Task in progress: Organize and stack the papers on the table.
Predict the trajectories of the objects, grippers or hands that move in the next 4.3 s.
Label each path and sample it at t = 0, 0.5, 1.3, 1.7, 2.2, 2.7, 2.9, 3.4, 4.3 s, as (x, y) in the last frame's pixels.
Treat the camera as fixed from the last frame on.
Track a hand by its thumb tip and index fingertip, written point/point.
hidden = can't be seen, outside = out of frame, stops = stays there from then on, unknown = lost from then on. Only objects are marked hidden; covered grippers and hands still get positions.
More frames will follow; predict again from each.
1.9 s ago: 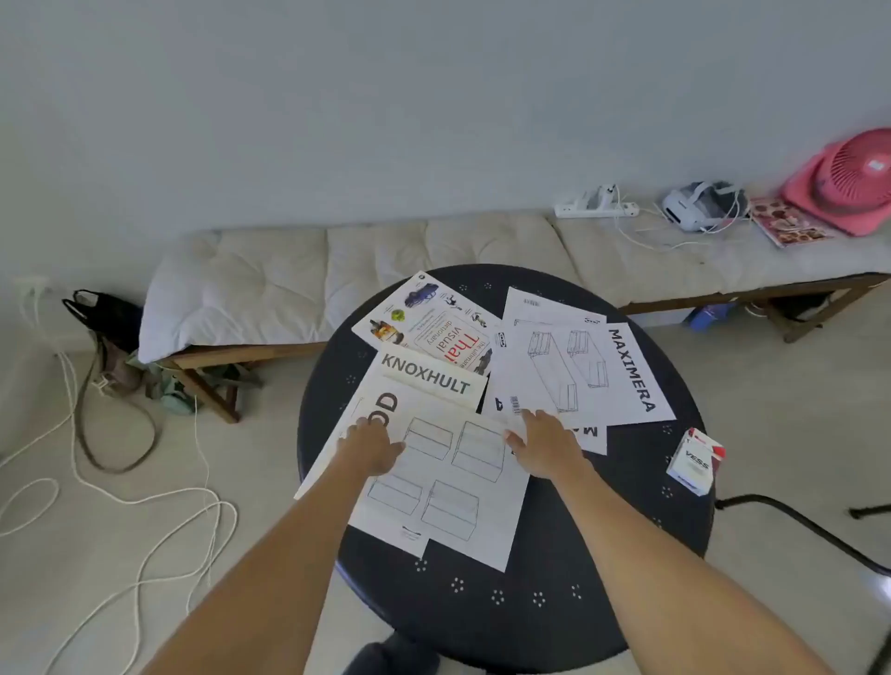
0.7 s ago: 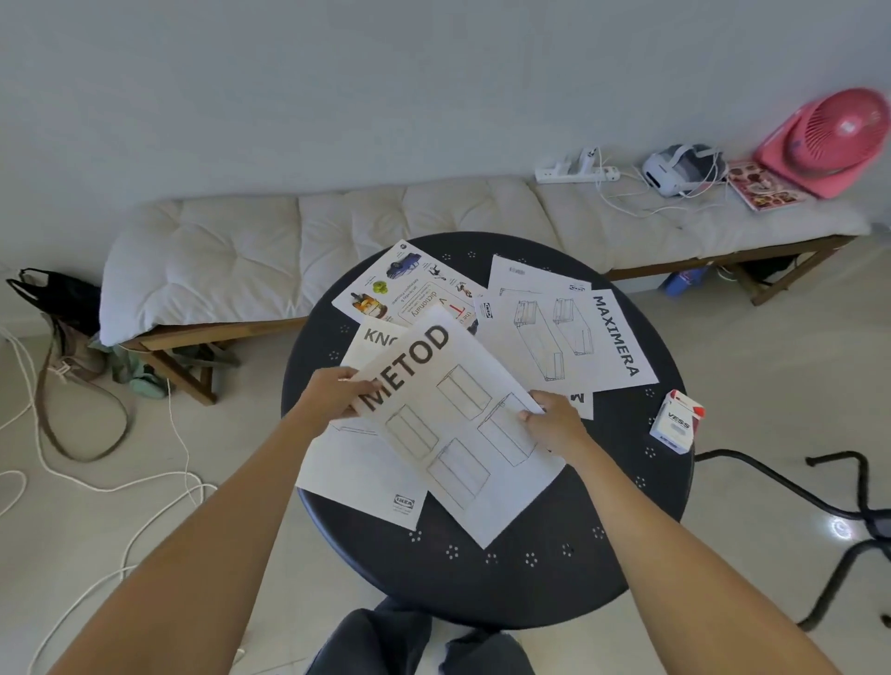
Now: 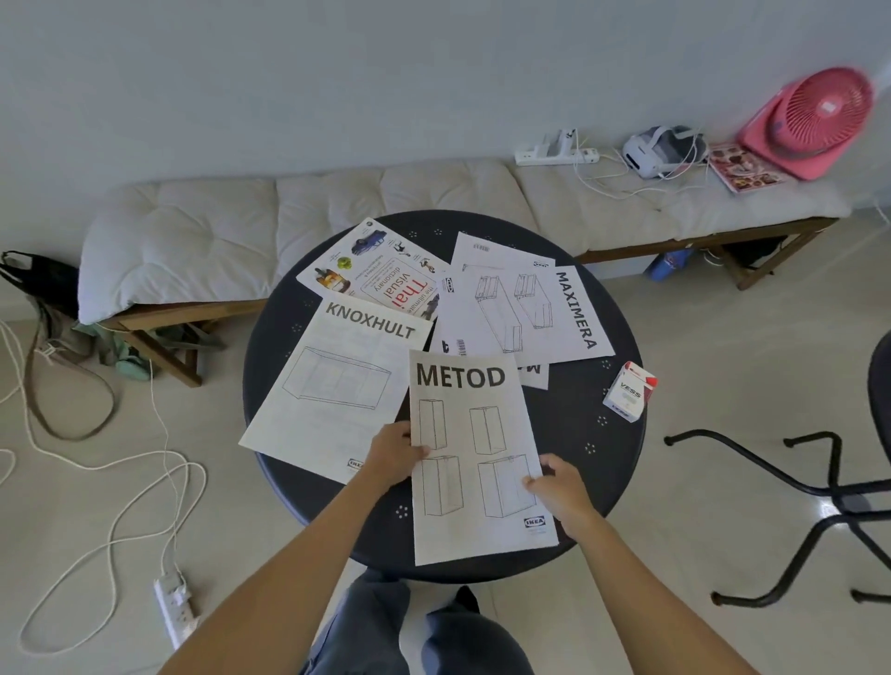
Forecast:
KNOXHULT paper manual: (338, 385) (338, 385) (331, 381) (330, 382) (329, 376) (435, 406) (460, 433) (472, 461) (466, 478)
left hand: (427, 451)/(426, 437) (422, 452)/(403, 441) (291, 381)/(276, 369) (286, 378)/(284, 373) (277, 387)/(281, 373) (367, 407)/(376, 407) (393, 433)/(401, 433) (403, 466)/(406, 467) (432, 306)/(428, 303)
right hand: (527, 482)/(524, 472) (523, 487)/(542, 491) (378, 409)/(388, 413) (376, 420)/(386, 417) (381, 399)/(382, 380) (492, 423)/(487, 401) (522, 447)/(515, 425) (534, 476)/(535, 466) (556, 374)/(559, 379)

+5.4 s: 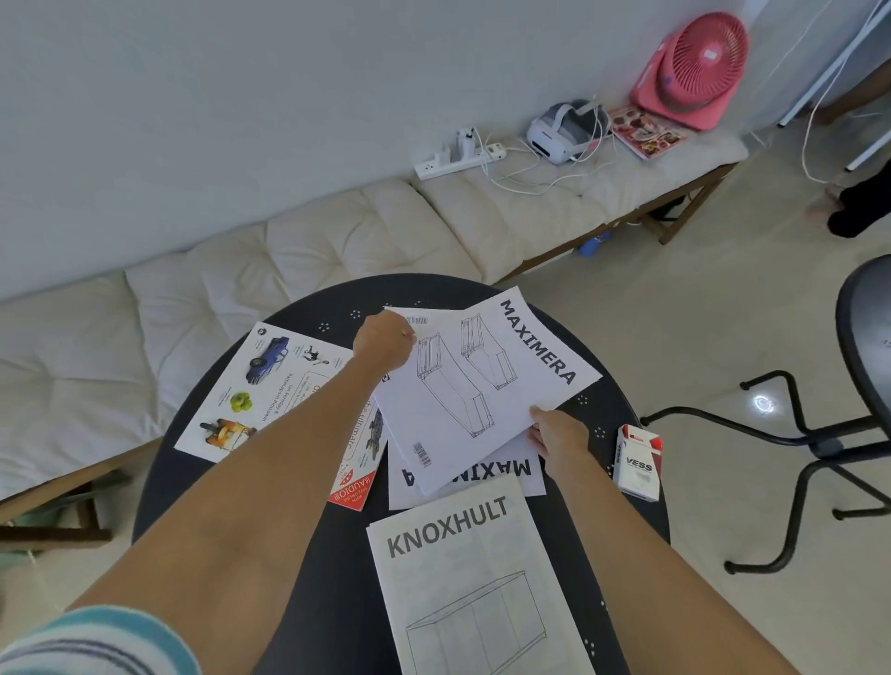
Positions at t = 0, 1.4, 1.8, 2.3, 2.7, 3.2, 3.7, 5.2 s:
MAXIMERA paper manual: (471, 383) (475, 569) (475, 570) (492, 604) stops
MAXIMERA paper manual: (487, 473) (487, 473) (487, 473) (462, 443) (460, 415) (458, 378) (447, 440) (440, 589)
left hand: (406, 333)/(408, 339) (424, 667)/(421, 657) (413, 666)/outside (385, 493)/(373, 499) (408, 473)/(401, 470) (378, 403)/(387, 394) (349, 451)/(355, 442) (363, 616)/(358, 600)
right hand: (532, 413)/(530, 415) (544, 569)/(539, 548) (542, 566)/(546, 538) (539, 481)/(551, 498) (524, 466)/(526, 475) (520, 414)/(518, 423) (516, 439)/(509, 429) (528, 629)/(522, 603)

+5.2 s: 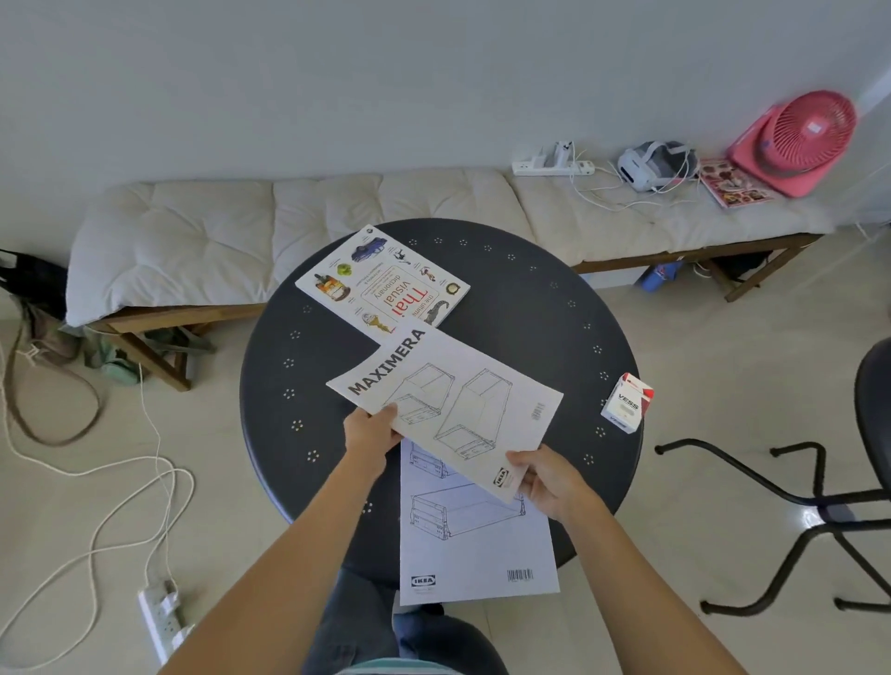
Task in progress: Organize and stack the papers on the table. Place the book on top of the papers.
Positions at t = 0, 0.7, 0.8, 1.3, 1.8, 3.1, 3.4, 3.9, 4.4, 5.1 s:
MAXIMERA paper manual: (452, 405) (451, 396) (457, 412) (478, 502) (472, 503) (483, 518) stops
Thai visual dictionary book: (383, 284) (383, 284) (383, 284) (383, 284) (383, 284) (388, 293) (389, 296) (387, 299) (402, 288) (449, 360)
left hand: (394, 411)/(391, 405) (389, 378)/(393, 363) (397, 387)/(403, 371) (425, 460)/(425, 451) (417, 471)/(401, 478) (326, 289)/(308, 279) (329, 274)/(313, 267) (336, 276)/(321, 290) (347, 290)/(350, 293) (369, 353)/(373, 355)
right hand: (505, 460)/(506, 443) (541, 417)/(536, 403) (537, 429)/(527, 419) (528, 472)/(530, 463) (522, 478)/(537, 487) (444, 329)/(446, 338) (429, 327)/(433, 336) (440, 326)/(440, 332) (455, 296)/(460, 307) (482, 365)/(492, 346)

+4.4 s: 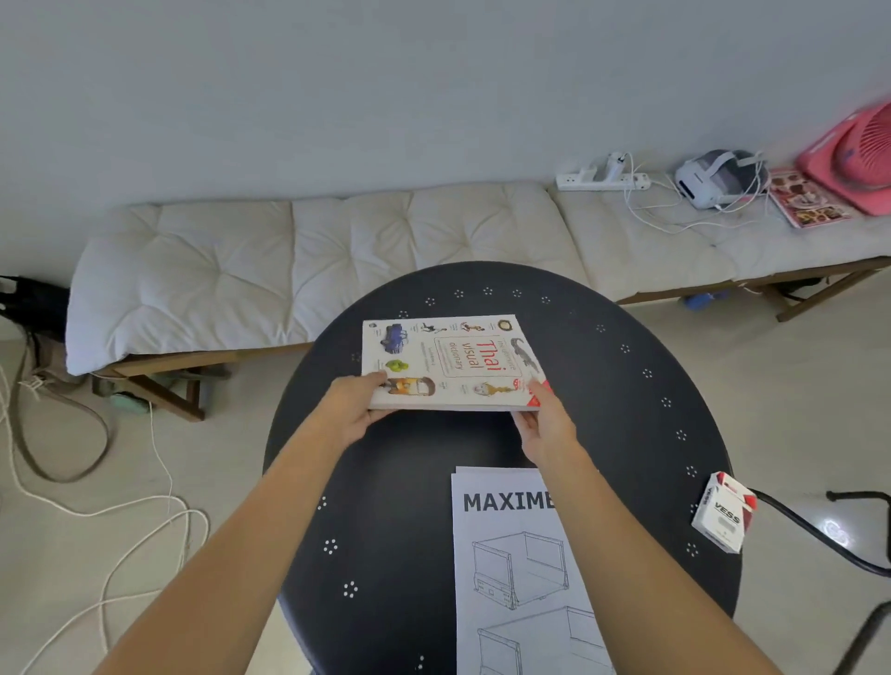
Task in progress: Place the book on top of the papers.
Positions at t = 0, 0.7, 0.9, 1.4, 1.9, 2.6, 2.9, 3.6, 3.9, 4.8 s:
MAXIMERA paper manual: (532, 592) (532, 592) (532, 592) (532, 592) (532, 592) (505, 436) (525, 416) (495, 361) (491, 369) (469, 272)
Thai visual dictionary book: (451, 362) (531, 500) (561, 578) outside outside (575, 671) (562, 637) (525, 493) (511, 486) (473, 394)
left hand: (390, 376)/(393, 376) (419, 462)/(423, 461) (453, 491)/(460, 498) (499, 627)/(476, 600) (495, 626)/(451, 586) (492, 615)/(463, 591) (488, 574)/(459, 557) (437, 473)/(430, 435) (427, 472)/(419, 431) (406, 400)/(396, 384)
right hand: (520, 382)/(522, 389) (557, 478)/(566, 448) (580, 523)/(575, 482) (599, 597)/(608, 590) (586, 598)/(621, 596) (583, 600)/(611, 598) (575, 595)/(586, 579) (558, 481)/(568, 444) (545, 480)/(557, 441) (517, 415)/(526, 397)

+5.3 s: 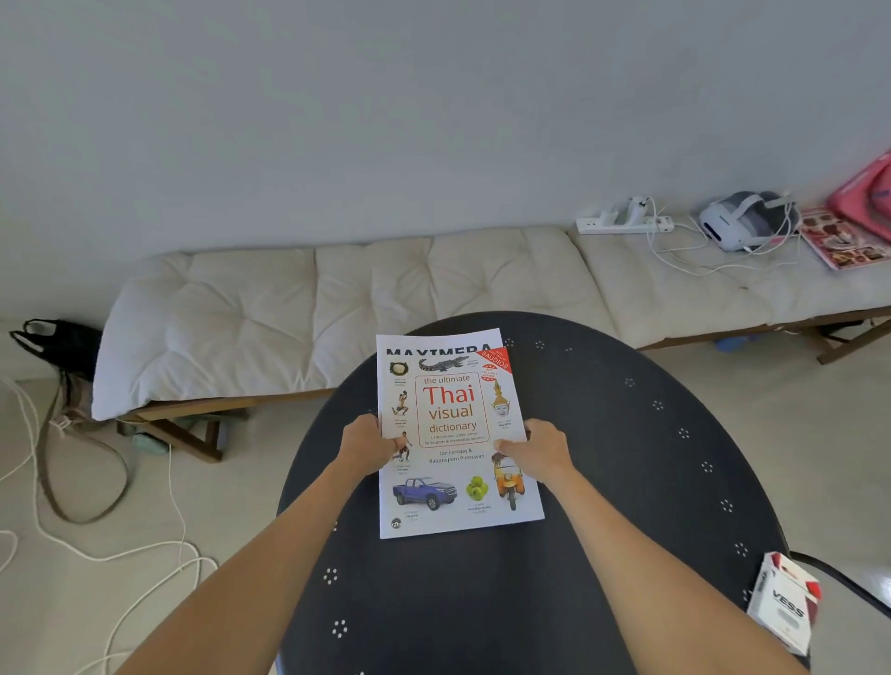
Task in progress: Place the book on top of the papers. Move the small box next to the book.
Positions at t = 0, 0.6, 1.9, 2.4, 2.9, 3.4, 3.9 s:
Thai visual dictionary book: (454, 440) (451, 415) stops
small red and white box: (785, 601) (785, 601) (784, 595) (755, 576) (616, 453) (539, 393) (530, 362)
left hand: (404, 439)/(396, 432) (404, 420)/(381, 417) (581, 592)/(563, 524) (581, 592)/(565, 523) (524, 574)/(511, 514) (513, 566)/(506, 512) (514, 567)/(503, 517)
right hand: (498, 441)/(506, 436) (492, 418)/(511, 411) (763, 606)/(804, 596) (737, 600)/(768, 581) (611, 482)/(629, 446) (528, 418)/(553, 396) (518, 383)/(546, 362)

